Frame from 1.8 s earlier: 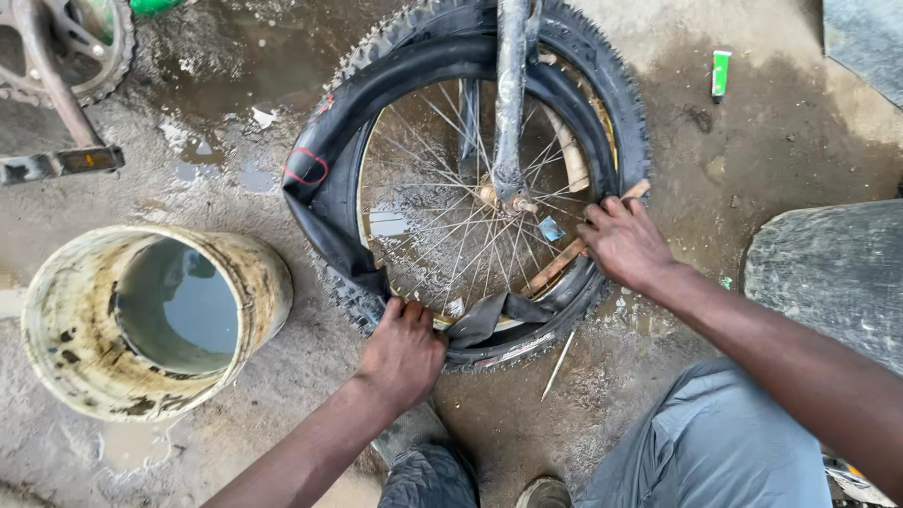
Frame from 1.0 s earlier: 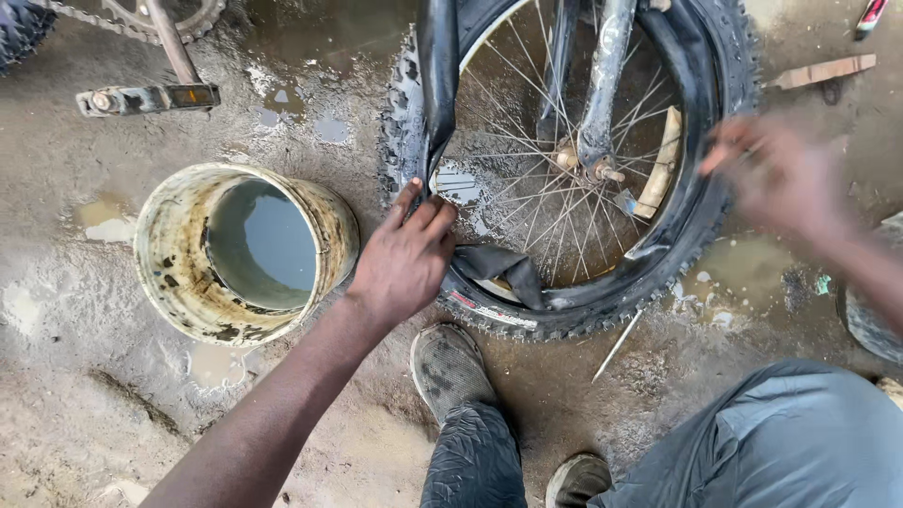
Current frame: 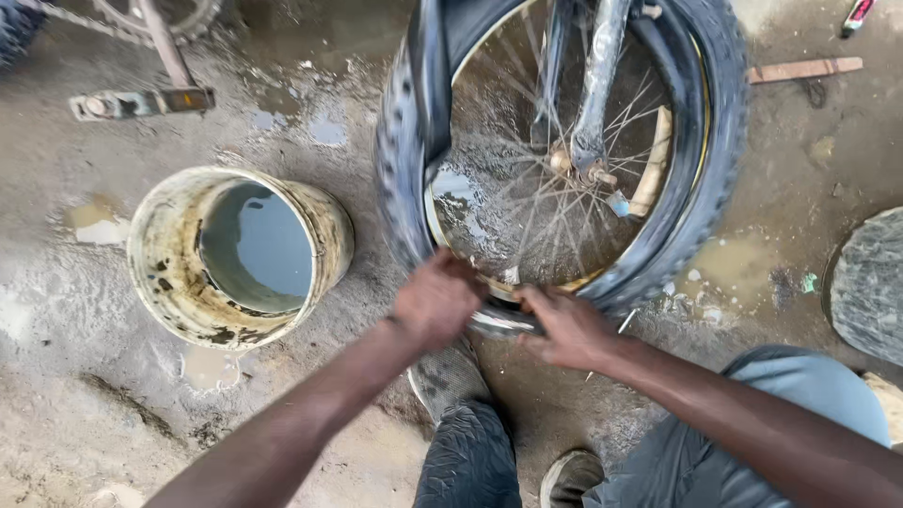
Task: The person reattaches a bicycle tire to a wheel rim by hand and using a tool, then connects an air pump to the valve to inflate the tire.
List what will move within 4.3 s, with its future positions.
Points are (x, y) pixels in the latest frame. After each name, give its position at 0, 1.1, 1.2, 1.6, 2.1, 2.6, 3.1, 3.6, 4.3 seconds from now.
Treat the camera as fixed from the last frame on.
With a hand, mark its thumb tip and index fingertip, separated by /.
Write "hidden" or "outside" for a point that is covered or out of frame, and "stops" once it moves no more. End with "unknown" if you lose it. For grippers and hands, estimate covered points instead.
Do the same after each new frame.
bicycle wheel with gold rim and knobby tire: (562, 158) (558, 140) (551, 150) (552, 149) (559, 153) (563, 159) (554, 154) (560, 153) (567, 156)
black inner tube with red mark: (432, 85) (537, 31) (534, 32) (686, 27) (728, 99) (738, 124) (705, 160) (714, 156) (691, 184)
left hand: (474, 305)/(470, 308) (458, 301)/(463, 291) (456, 296)/(456, 291) (442, 284)/(442, 276) (433, 280)/(447, 268) (515, 339)/(510, 306) (431, 271)/(440, 264) (491, 326)/(499, 310) (491, 318)/(497, 312)
right hand: (525, 347)/(522, 308) (521, 101)/(502, 121) (575, 97)/(572, 93) (723, 85)/(731, 86) (554, 318)/(551, 269) (514, 346)/(510, 285) (560, 329)/(555, 280) (587, 316)/(598, 273) (547, 339)/(563, 300)

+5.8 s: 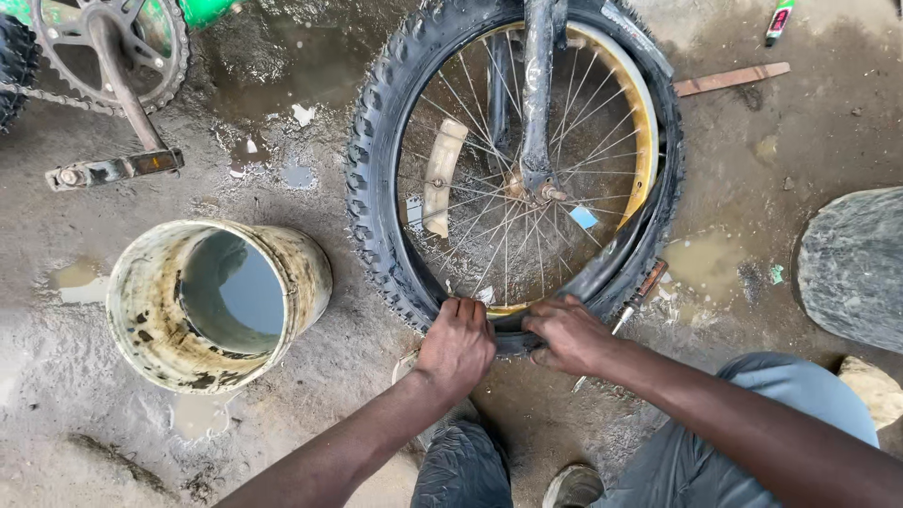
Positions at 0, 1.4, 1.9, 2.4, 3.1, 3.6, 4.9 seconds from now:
black inner tube with red mark: (621, 254) (568, 288) hidden hidden hidden hidden hidden
left hand: (469, 343)/(467, 330) (470, 332)/(476, 320) (450, 325)/(453, 310) (459, 329)/(459, 323) (450, 326)/(458, 316) (402, 291)/(414, 269) (416, 243)/(348, 205)
right hand: (532, 360)/(527, 331) (516, 357)/(507, 315) (486, 348)/(479, 321) (395, 233)/(400, 210) (390, 238)/(391, 217) (528, 337)/(522, 301) (573, 304)/(572, 285)

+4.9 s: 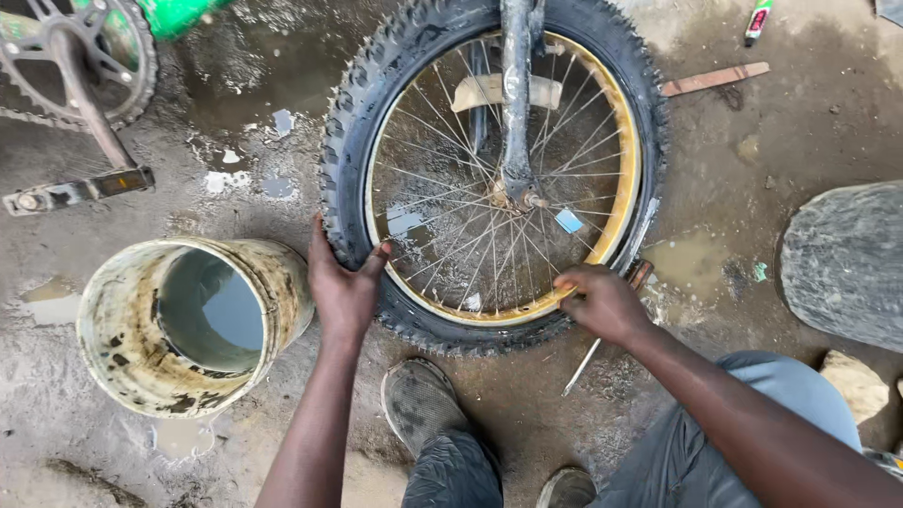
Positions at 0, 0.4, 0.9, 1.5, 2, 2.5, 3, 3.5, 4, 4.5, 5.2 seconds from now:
left hand: (398, 257)/(328, 220) (388, 265)/(311, 207) (381, 276)/(309, 183) (377, 278)/(364, 273) (356, 261)/(352, 261) (343, 236)/(341, 233) (340, 247)/(341, 242) (343, 258)/(345, 253) (347, 258)/(348, 254) (342, 256)/(341, 252) (340, 254)/(333, 254)
right hand: (560, 313)/(558, 293) (494, 378)/(481, 335) (459, 318)/(453, 284) (428, 291)/(428, 260) (408, 269)/(421, 243) (441, 291)/(454, 259) (468, 290)/(511, 273) (489, 272)/(513, 268) (375, 255)/(381, 226) (380, 292)/(383, 247) (473, 265)/(487, 271)

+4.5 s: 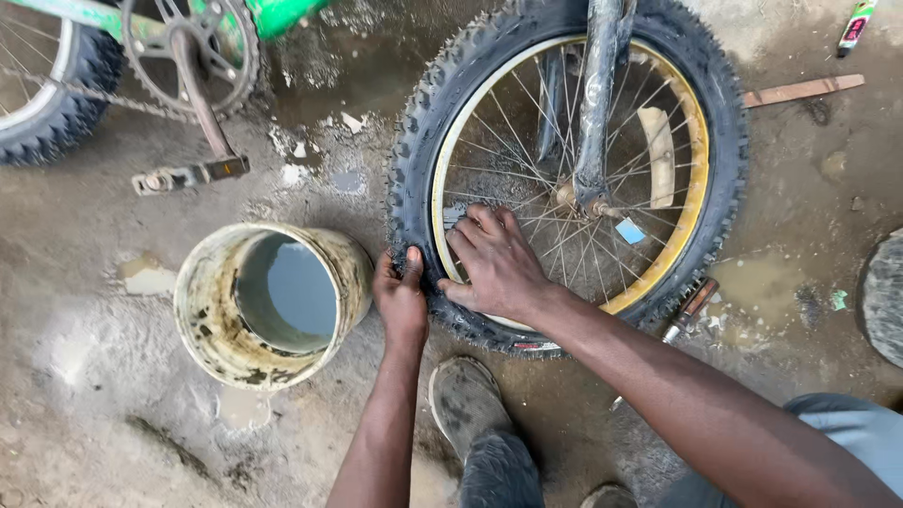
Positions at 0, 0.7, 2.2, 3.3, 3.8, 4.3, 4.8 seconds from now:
bicycle wheel with gold rim and knobby tire: (569, 183) (579, 173) (575, 181) (560, 206) (567, 203) stops
left hand: (413, 245)/(411, 241) (410, 242)/(403, 243) (419, 272)/(409, 257) (411, 296)/(385, 281) (386, 300)/(383, 297) (397, 290)/(398, 286) (396, 280)/(392, 275)
right hand: (446, 283)/(453, 239) (535, 264)/(548, 271) (551, 255)/(560, 265) (521, 282)/(534, 291) (565, 261)/(523, 288) (546, 263)/(505, 280) (523, 273)/(507, 281)

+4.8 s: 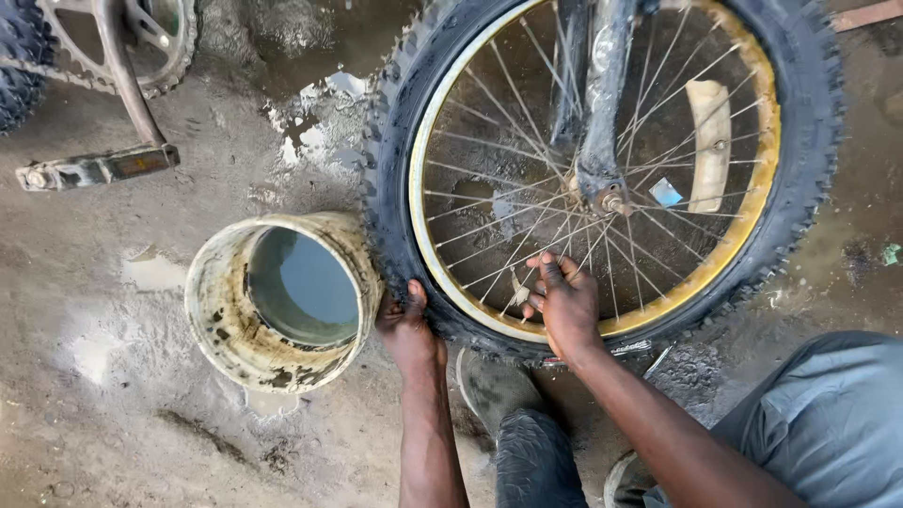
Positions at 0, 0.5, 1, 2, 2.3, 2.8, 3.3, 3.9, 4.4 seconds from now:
bicycle wheel with gold rim and knobby tire: (595, 175) (593, 169) (600, 169) (578, 180) (576, 187) (555, 186) (580, 188) stops
left hand: (412, 276)/(407, 269) (461, 314)/(410, 306) (443, 286)/(416, 280) (414, 275)/(412, 278) (422, 274)/(413, 271) (407, 240)/(383, 236) (407, 246)/(382, 229) (411, 260)/(387, 247) (430, 267)/(389, 253)
right hand: (547, 255)/(530, 264) (559, 252)/(536, 263) (560, 257)/(541, 262) (459, 305)/(476, 289) (464, 309)/(492, 295) (463, 330)/(492, 316) (471, 318)/(504, 306) (463, 300)/(499, 295) (465, 297)/(497, 296)

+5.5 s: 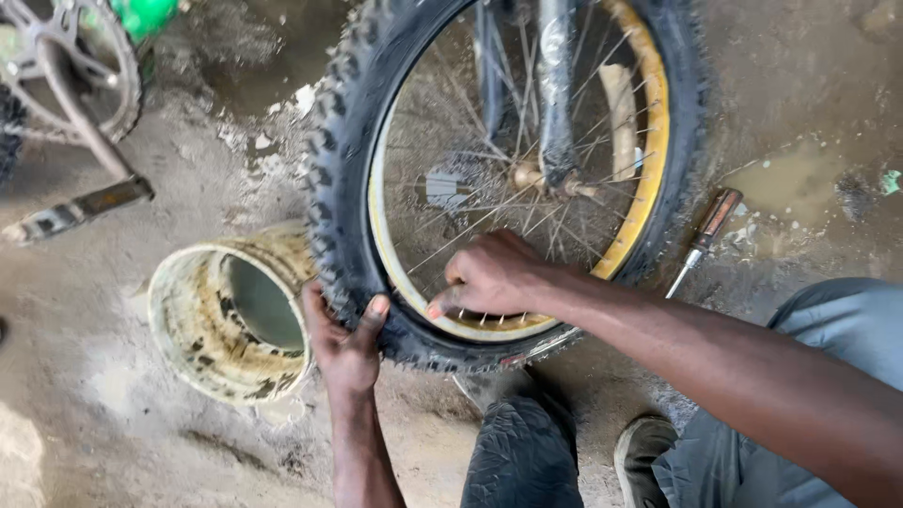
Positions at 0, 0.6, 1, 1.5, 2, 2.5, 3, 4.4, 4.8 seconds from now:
bicycle wheel with gold rim and knobby tire: (518, 167) (522, 157) (511, 166) (510, 168) (518, 160) (519, 166) (508, 155) (500, 158) (518, 160)
left hand: (379, 288)/(336, 269) (394, 292)/(327, 266) (384, 298)/(336, 284) (391, 307)/(343, 291) (392, 304)/(352, 288) (390, 272)/(364, 258) (397, 261)/(360, 234) (421, 298)/(374, 304) (410, 287)/(379, 265)
right hand: (428, 307)/(473, 300) (431, 314)/(478, 293) (422, 312)/(463, 303) (423, 313)/(461, 303) (429, 307)/(468, 300) (450, 308)/(459, 282) (440, 289)/(452, 270) (408, 117)/(399, 60) (575, 220)/(597, 188)

